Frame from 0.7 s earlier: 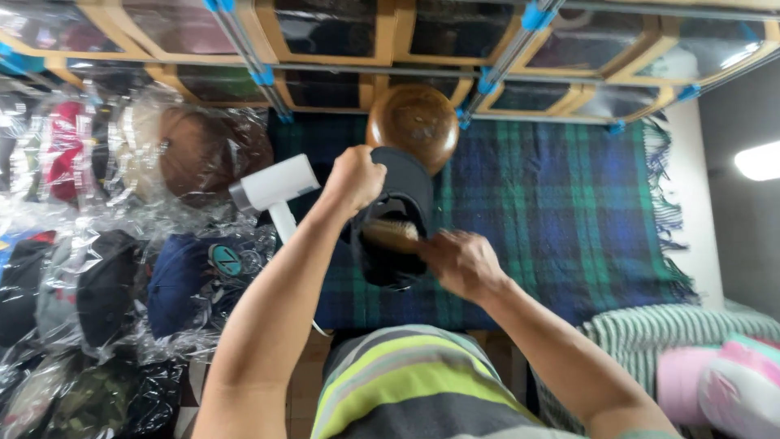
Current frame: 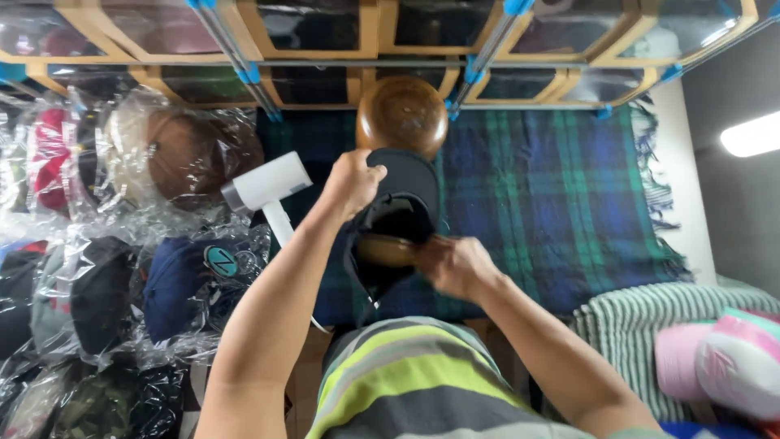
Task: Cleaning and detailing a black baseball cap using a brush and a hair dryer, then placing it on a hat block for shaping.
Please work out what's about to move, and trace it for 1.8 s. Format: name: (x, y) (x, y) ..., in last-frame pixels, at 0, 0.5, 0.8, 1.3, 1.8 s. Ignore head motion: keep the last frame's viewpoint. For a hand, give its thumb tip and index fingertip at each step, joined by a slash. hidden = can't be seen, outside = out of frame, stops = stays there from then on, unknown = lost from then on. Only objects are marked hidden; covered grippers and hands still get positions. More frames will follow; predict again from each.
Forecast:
black baseball cap: (392, 224) (400, 196) (401, 201) (398, 196) (385, 223)
wooden cleaning brush: (392, 252) (418, 208) (423, 202) (414, 219) (434, 234)
left hand: (389, 168)/(378, 158) (386, 151)/(378, 143) (379, 158)/(375, 154) (366, 165)/(363, 158) (353, 260)/(340, 260)
right hand: (420, 264)/(427, 265) (437, 226)/(432, 223) (452, 230)/(440, 214) (432, 235)/(426, 227) (458, 261)/(452, 249)

